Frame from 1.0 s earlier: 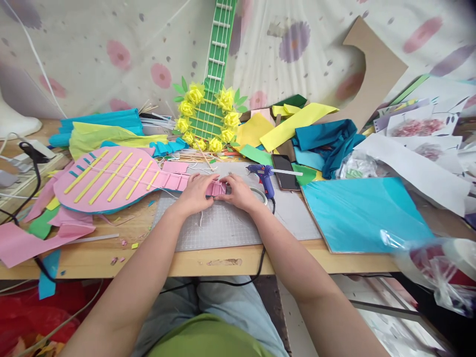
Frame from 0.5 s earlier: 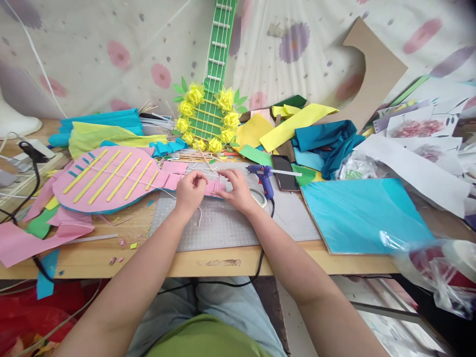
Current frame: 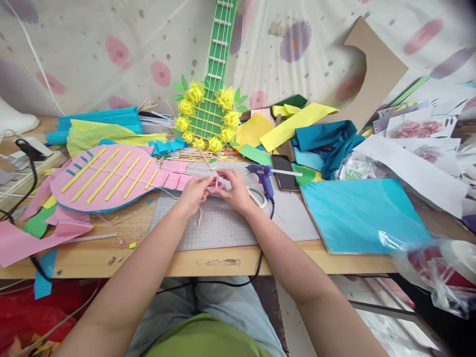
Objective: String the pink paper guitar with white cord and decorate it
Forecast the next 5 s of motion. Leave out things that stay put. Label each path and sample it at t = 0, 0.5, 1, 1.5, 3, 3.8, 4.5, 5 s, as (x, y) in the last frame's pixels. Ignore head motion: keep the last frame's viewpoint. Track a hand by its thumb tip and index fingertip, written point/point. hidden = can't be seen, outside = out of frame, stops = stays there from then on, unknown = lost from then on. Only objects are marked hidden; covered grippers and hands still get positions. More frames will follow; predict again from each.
left hand: (216, 176)/(219, 181) (218, 177)/(218, 178) (212, 177)/(214, 185) (209, 178)/(207, 190) (218, 176)/(214, 180) (216, 176)/(215, 181) (211, 182)/(211, 187) (211, 182)/(210, 188)
right hand: (211, 190)/(214, 173) (215, 183)/(219, 180) (218, 182)/(217, 187) (220, 183)/(222, 189) (214, 186)/(222, 180) (213, 185)/(217, 184) (219, 180)/(219, 186) (218, 179)/(220, 184)

